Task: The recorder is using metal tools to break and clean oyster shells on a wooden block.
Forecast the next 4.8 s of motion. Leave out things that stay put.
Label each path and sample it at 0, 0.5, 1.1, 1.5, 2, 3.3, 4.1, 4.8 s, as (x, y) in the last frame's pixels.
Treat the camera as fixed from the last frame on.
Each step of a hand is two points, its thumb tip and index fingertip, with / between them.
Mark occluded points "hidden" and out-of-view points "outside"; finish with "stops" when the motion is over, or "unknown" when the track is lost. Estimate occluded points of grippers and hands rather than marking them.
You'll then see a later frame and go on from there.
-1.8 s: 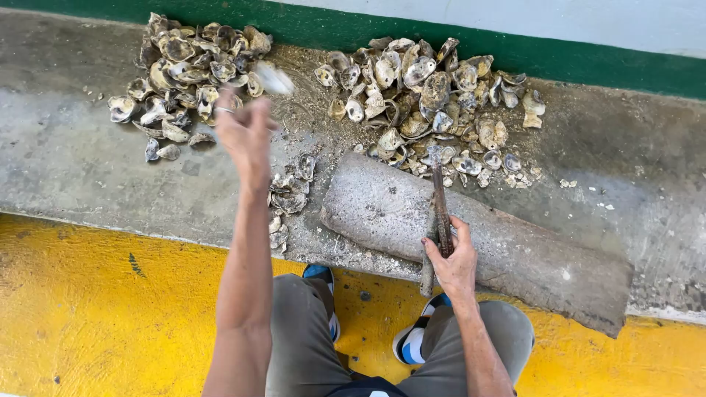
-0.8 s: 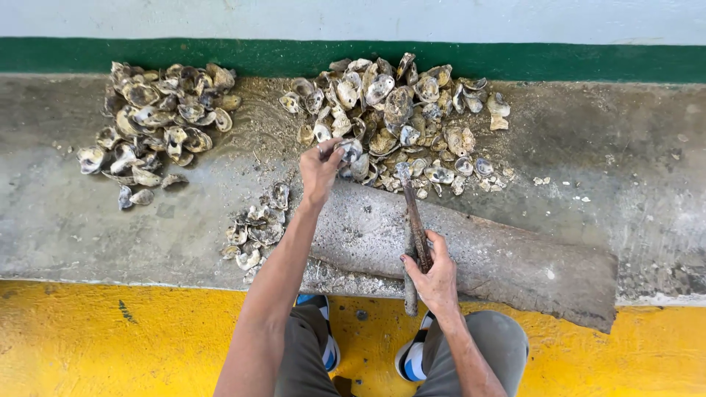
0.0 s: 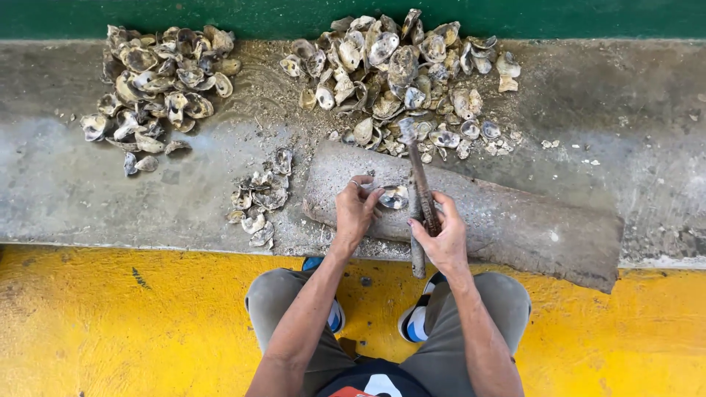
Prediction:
small metal hammer: (420, 176) (415, 173) (451, 167) (439, 169) (400, 199) (412, 206) (420, 267) (411, 198)
gray metal punch tool: (417, 234) (404, 221) (364, 211) (363, 211) (362, 215) (358, 213) (353, 212) (402, 247)
left hand: (381, 191)/(374, 181) (410, 249)/(395, 215) (348, 232)/(350, 217) (350, 228)/(349, 214) (349, 232)/(349, 215) (345, 232)/(344, 216) (339, 226)/(340, 213) (384, 217)/(376, 205)
right hand: (412, 222)/(429, 195) (406, 220)/(421, 196) (434, 207)/(446, 189) (427, 212)/(437, 194) (415, 238)/(418, 208) (429, 245)/(428, 216) (423, 309)/(419, 296) (398, 240)/(414, 217)

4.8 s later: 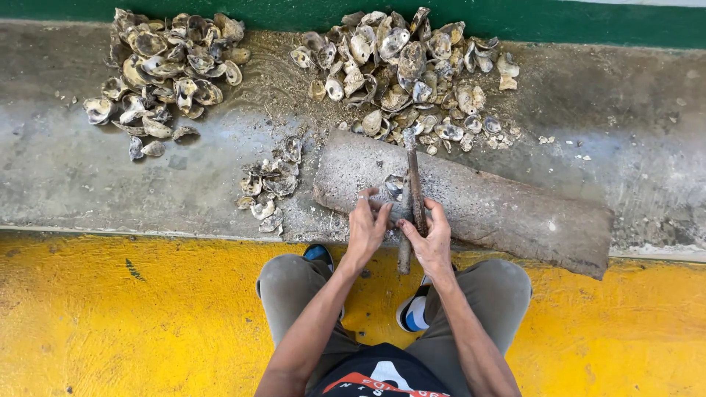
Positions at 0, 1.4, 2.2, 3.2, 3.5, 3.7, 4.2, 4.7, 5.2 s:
small metal hammer: (415, 182) (432, 191) (422, 186) (430, 170) (429, 168) (429, 166) stops
gray metal punch tool: (405, 229) (410, 238) (401, 232) (427, 224) stops
white and dark oyster shell: (394, 187) (375, 149) (355, 142) (341, 134) (293, 96) (351, 142) (214, 17) hidden hidden
left hand: (388, 201)/(379, 189) (364, 144)/(362, 133) (345, 140)/(339, 133) (326, 129)/(329, 120) (275, 90)/(274, 79) (338, 133)/(341, 126) (215, 44)/(202, 26) (385, 132)/(370, 113) (374, 129)/(361, 117)
right hand: (402, 222)/(417, 200) (411, 228)/(421, 215) (400, 225)/(411, 207) (422, 213)/(438, 191) (422, 211)/(437, 189) (421, 208)/(436, 185) stops

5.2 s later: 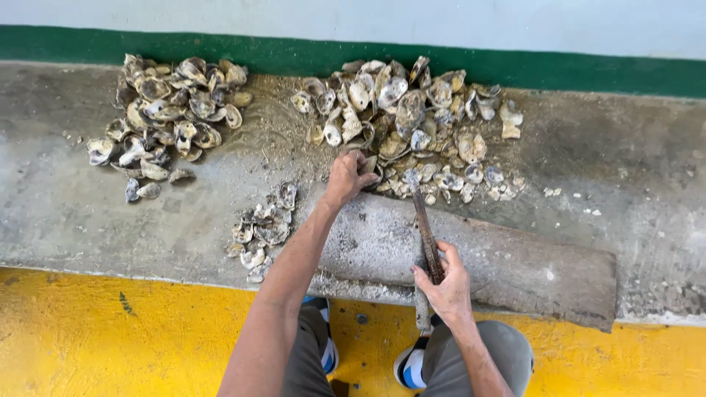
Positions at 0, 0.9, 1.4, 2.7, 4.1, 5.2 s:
small metal hammer: (424, 224) (427, 223) (414, 224) (426, 220) (412, 255) (430, 226)
gray metal punch tool: (421, 287) (424, 283) (416, 280) (370, 254) (370, 260) (371, 251)
gray oyster shell: (368, 167) (394, 229) (395, 237) stops
left hand: (377, 178)/(363, 166) (377, 223)/(377, 218) (424, 305)/(402, 263) (361, 274)/(359, 248) stops
right hand: (416, 269)/(433, 244) (418, 269)/(433, 244) (411, 267)/(425, 243) (430, 262)/(433, 243) (427, 289)/(425, 259) (447, 284)/(452, 255)

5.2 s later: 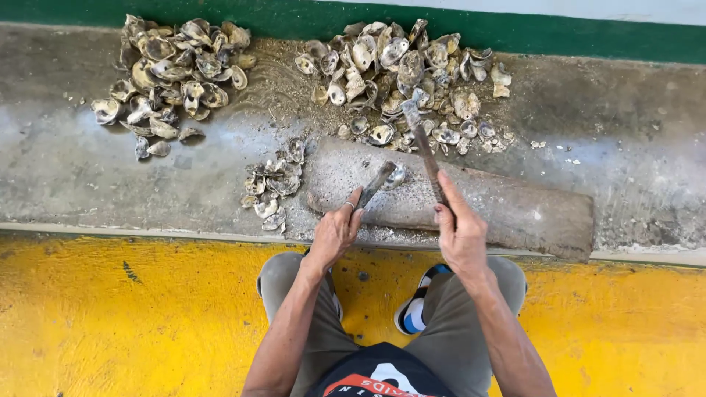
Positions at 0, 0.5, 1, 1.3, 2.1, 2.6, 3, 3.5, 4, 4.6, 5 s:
small metal hammer: (426, 152) (412, 163) (401, 170) (405, 173) (418, 169) (432, 167) (418, 166) (409, 170) (407, 171) (413, 198) (434, 167)
gray metal punch tool: (371, 190) (371, 191) (382, 201) (405, 221) (412, 222) (425, 221) (410, 218) (405, 220) (400, 219) (382, 200) (382, 201)
gray oyster shell: (395, 175) (395, 175) (395, 175) (395, 175) (387, 170) (382, 172) (381, 180) stops
left hand: (361, 212)/(358, 187) (359, 210)/(357, 186) (380, 228)/(370, 204) (373, 205)/(378, 196) (384, 163)/(382, 164) (374, 171)/(372, 169) (373, 179)/(368, 179) (376, 177)/(370, 179) (397, 230)/(385, 213) (374, 213)/(376, 196) (372, 216)/(376, 197)
right hand: (441, 205)/(446, 175) (426, 211)/(428, 185) (391, 209)/(406, 193) (396, 211)/(405, 194) (407, 210)/(416, 191) (419, 212)/(431, 191) (405, 207)/(416, 190) (399, 209)/(412, 192) (393, 208)/(409, 192) (420, 223)/(423, 195) (443, 212)/(450, 182)

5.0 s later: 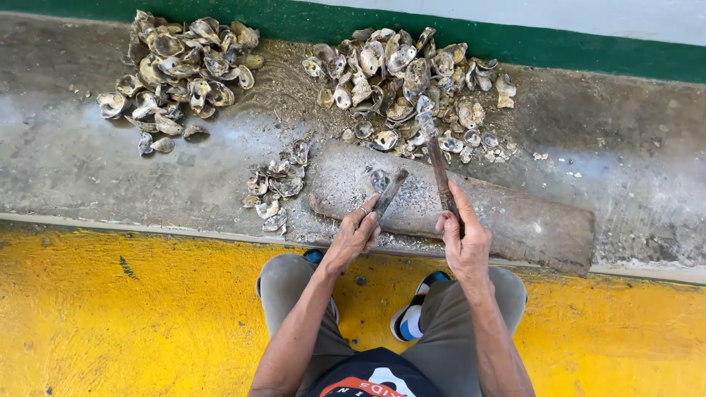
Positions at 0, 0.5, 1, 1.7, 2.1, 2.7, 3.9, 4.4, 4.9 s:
small metal hammer: (438, 168) (432, 169) (415, 189) (413, 187) (414, 178) (415, 178) (453, 185) (451, 191) (443, 176)
gray metal punch tool: (385, 200) (385, 197) (386, 197) (385, 197) (407, 229) (403, 229) (430, 237) (427, 237) (423, 225)
gray oyster shell: (379, 181) (379, 181) (379, 181) (379, 181) (379, 181) (384, 182) (368, 148) (367, 149) (352, 150)
left hand: (375, 214)/(379, 196) (373, 212)/(377, 196) (374, 214)/(377, 199) (375, 217)/(376, 199) (371, 206)/(370, 196) (382, 185)/(379, 183) (360, 155)/(356, 157) (358, 155)/(356, 158) (344, 160)/(342, 164)
right hand: (446, 213)/(454, 184) (440, 214)/(449, 186) (424, 222)/(424, 197) (423, 222)/(425, 193) (401, 215)/(417, 191) (399, 218)/(420, 191) (430, 219)/(441, 206) (430, 223)/(440, 214) (423, 209)/(433, 201)

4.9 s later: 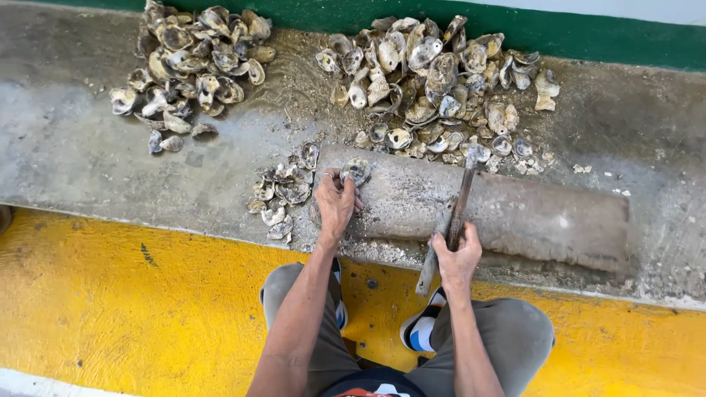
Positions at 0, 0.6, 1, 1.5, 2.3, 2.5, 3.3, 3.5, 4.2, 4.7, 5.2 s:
small metal hammer: (462, 198) (459, 197) (446, 192) (459, 188) (447, 179) (443, 179) (431, 191) (445, 193) (428, 211) (444, 192) (440, 189)
gray metal punch tool: (435, 251) (445, 261) (437, 252) (440, 244) (435, 240) (435, 240) (402, 213) (396, 208) (394, 213) (396, 205) (397, 207)
gray oyster shell: (356, 172) (352, 174) (351, 160) (397, 178) (408, 192) (407, 192) (395, 201) stops
left hand: (351, 178)/(349, 181) (349, 174)/(346, 173) (344, 166)/(345, 164) (386, 172)/(385, 177) (405, 190)/(399, 181) (399, 190)/(392, 179) (394, 238)/(392, 206) (386, 230)/(388, 202) (387, 225)/(389, 200) (388, 227)/(389, 202) (391, 230)/(390, 205)
right hand: (436, 234)/(449, 225) (442, 246)/(451, 232) (434, 233)/(441, 222) (437, 229)/(451, 215) (430, 220)/(446, 204) (429, 221)/(446, 206) (440, 236)/(450, 209) (454, 243)/(463, 214) (443, 244)/(442, 218) (463, 237)/(463, 205) (445, 231)/(454, 203)

